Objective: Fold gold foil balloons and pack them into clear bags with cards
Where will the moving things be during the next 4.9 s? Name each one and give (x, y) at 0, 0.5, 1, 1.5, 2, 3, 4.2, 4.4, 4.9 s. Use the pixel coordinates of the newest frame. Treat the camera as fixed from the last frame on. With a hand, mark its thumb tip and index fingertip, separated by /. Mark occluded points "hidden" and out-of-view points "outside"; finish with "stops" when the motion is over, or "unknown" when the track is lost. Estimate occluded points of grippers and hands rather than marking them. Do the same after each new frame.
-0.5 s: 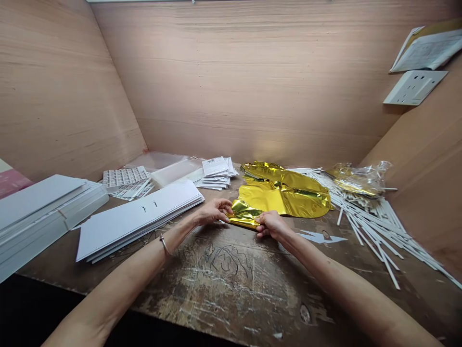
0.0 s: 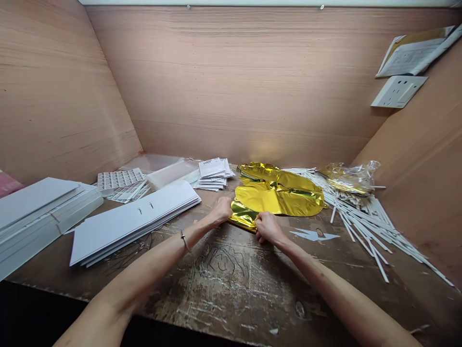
gold foil balloon: (244, 217) (250, 218) (239, 225) (229, 227) (232, 227) (220, 214) hidden hidden hidden
white printed folding card: (140, 213) (140, 213) (140, 213) (139, 213) (139, 215) (137, 215) (255, 226) (250, 231) (251, 235)
left hand: (231, 211)/(231, 211) (244, 223)/(242, 223) (232, 221)/(237, 218) (160, 220)/(158, 219) (150, 230)/(149, 229) (156, 224)/(159, 226) (240, 236)/(250, 222) (246, 248)/(250, 233) (240, 222)/(238, 216)
right hand: (255, 224)/(255, 227) (257, 219)/(258, 221) (256, 221)/(248, 222) (240, 221)/(242, 227) (242, 222)/(245, 228) (229, 209)/(232, 214) (260, 225)/(258, 228) (261, 226)/(259, 232) (255, 228)/(257, 225)

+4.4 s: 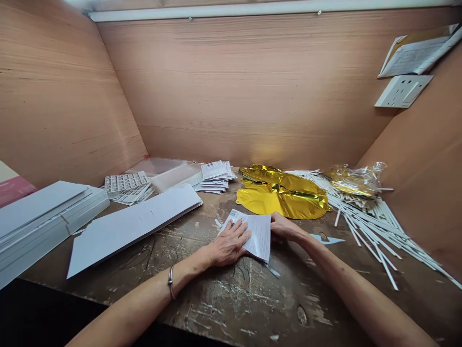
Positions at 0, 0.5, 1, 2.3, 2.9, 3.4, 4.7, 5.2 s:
white printed folding card: (251, 233) (253, 238) (248, 232) (252, 187) (258, 246) (241, 232) (245, 221) (246, 222)
clear plastic bag: hidden hidden hidden (223, 223) (220, 224) (215, 221) (245, 215) (246, 220)
left hand: (248, 251)/(252, 236) (241, 224)/(240, 218) (239, 215)/(240, 209) (229, 198)/(224, 198) (220, 200)/(217, 206) (216, 203)/(215, 211) (235, 215)/(238, 206) (236, 220)/(240, 216)
right hand: (263, 229)/(261, 234) (257, 231)/(260, 228) (260, 225)/(257, 234) (259, 194)/(257, 191) (273, 240)/(266, 241) (254, 230)/(249, 228) (255, 232)/(251, 223) (260, 222)/(254, 218)

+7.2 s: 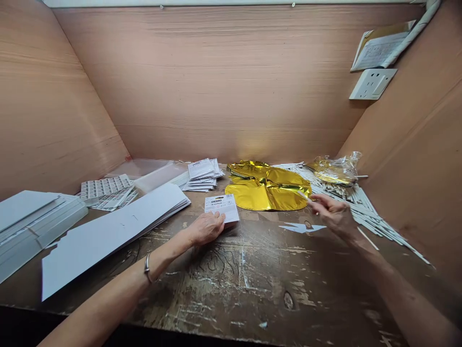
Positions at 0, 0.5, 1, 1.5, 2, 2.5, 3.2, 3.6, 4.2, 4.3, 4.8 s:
white printed folding card: (222, 209) (226, 202) (229, 216) (227, 214) (227, 214) (226, 214) (227, 219) stops
clear plastic bag: (222, 212) (226, 204) (229, 218) (229, 220) (228, 221) (228, 221) (228, 226) (228, 228) (229, 225) (229, 225) (226, 228)
white straw: (309, 200) (246, 210) (220, 219) hidden hidden hidden hidden hidden hidden hidden hidden
thin adhesive backing strip: hidden hidden hidden hidden hidden hidden (233, 245) (234, 247) (278, 315) (291, 335) hidden
left hand: (223, 224)/(223, 223) (239, 212)/(234, 215) (241, 235)/(241, 235) (241, 234)/(233, 224) (231, 227)/(236, 218) (230, 227)/(236, 218) (232, 232)/(238, 224) (231, 232)/(239, 224) (232, 232)/(238, 224) (231, 233)/(237, 225) (213, 215)/(207, 213)
right hand: (311, 202)/(310, 199) (256, 212)/(252, 216) (245, 195)/(242, 200) (247, 229)/(245, 222) (246, 236)/(246, 238) (251, 227)/(248, 226) (255, 246)/(243, 246) (246, 252)/(241, 246) outside (286, 307)/(285, 314) (238, 224)/(245, 222)

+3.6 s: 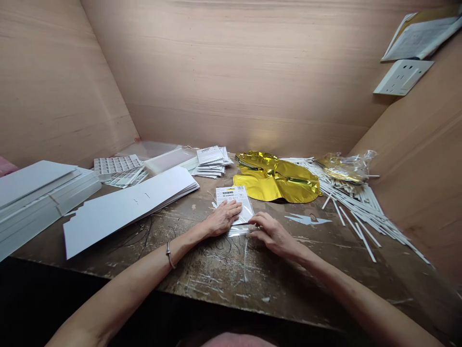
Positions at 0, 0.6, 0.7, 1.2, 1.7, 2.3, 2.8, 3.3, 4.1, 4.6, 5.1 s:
white printed folding card: (235, 205) (236, 205) (236, 204) (234, 206) (237, 176) (231, 196) (231, 198) (230, 199) (233, 201) (234, 195) (212, 153)
clear plastic bag: (236, 212) (237, 211) (237, 210) (234, 213) (236, 181) (231, 202) (231, 204) (231, 204) (233, 202) (234, 195) (212, 153)
thin adhesive backing strip: (243, 229) (285, 290) (297, 307) hidden hidden hidden hidden hidden hidden hidden hidden
left hand: (239, 217)/(246, 211) (240, 217)/(245, 210) (238, 218)/(245, 211) (222, 200)/(216, 197) (223, 184)/(209, 163) (220, 191)/(219, 192) (228, 229)/(232, 212) (228, 215)/(228, 211) (221, 207)/(218, 212) (226, 207)/(218, 199) (205, 152)/(204, 153)
right hand: (254, 236)/(249, 229) (273, 335)/(264, 346) (293, 283)/(291, 289) (245, 210)/(252, 210) (250, 195)/(254, 196) (243, 195)/(245, 188) (251, 213)/(243, 207) (257, 221)/(243, 217) (249, 211)/(249, 204) (248, 209)/(256, 207) (227, 159)/(231, 160)

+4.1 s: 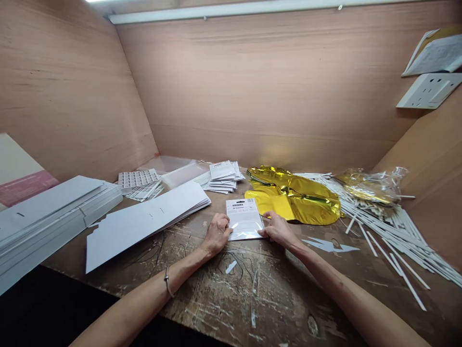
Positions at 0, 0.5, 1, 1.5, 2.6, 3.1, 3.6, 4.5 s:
white printed folding card: (245, 219) (245, 213) (224, 168) (219, 168) stops
clear plastic bag: (245, 220) (245, 213) (224, 168) (219, 168) stops
gold foil balloon: (296, 198) (296, 198) (296, 198) (290, 196) (299, 184) (281, 186) (235, 127) (262, 167)
left hand: (232, 226)/(229, 232) (237, 227)/(229, 217) (217, 168)/(217, 169) (282, 191)/(281, 190) (293, 175)/(292, 180) (269, 168)/(268, 171) (212, 100)/(215, 104) (231, 194)/(230, 197)
right hand: (261, 231)/(261, 224) (261, 230)/(269, 228) (239, 175)/(242, 176) (316, 198)/(315, 199) (308, 162)/(312, 169) unknown

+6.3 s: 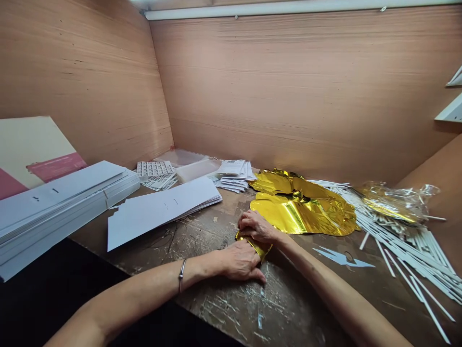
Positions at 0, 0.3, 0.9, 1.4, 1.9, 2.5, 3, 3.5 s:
gold foil balloon: (256, 247) (259, 253) (263, 235) (267, 234) (273, 238) (254, 243) (257, 243) (259, 243)
left hand: (266, 286)/(249, 268) (258, 268)/(257, 257) (251, 264)/(258, 247) (259, 235)/(255, 228) (259, 238)/(258, 234) (191, 218)/(189, 202) (175, 221)/(164, 220) (171, 210)/(169, 216)
right hand: (241, 235)/(242, 234) (247, 223)/(245, 222) (265, 258)/(261, 260) (275, 242)/(279, 241) (279, 239)/(281, 233) (262, 238)/(262, 246) (265, 241)/(260, 246) (270, 238)/(268, 246)

